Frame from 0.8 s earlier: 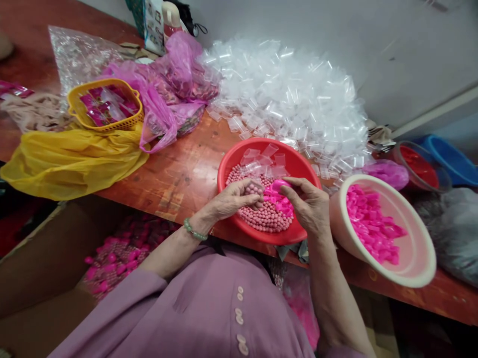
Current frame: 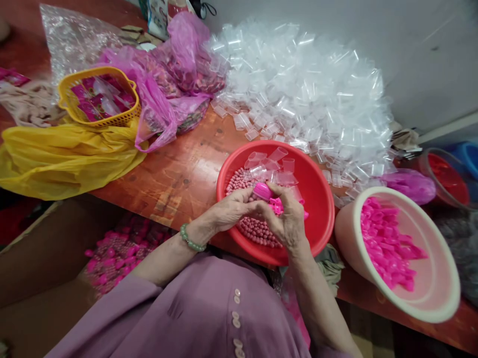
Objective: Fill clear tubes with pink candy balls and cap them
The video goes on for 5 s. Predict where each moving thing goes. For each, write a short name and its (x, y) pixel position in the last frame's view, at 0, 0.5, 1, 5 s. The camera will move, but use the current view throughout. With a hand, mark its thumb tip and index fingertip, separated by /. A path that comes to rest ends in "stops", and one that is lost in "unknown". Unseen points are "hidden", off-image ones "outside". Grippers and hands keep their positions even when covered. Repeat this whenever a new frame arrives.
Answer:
left hand: (271, 204)/(270, 203) (275, 205)/(270, 206) (278, 206)/(273, 206) (240, 155)/(239, 152)
right hand: (257, 203)/(263, 187) (254, 208)/(263, 186) (252, 210)/(263, 182) (294, 196)/(297, 195)

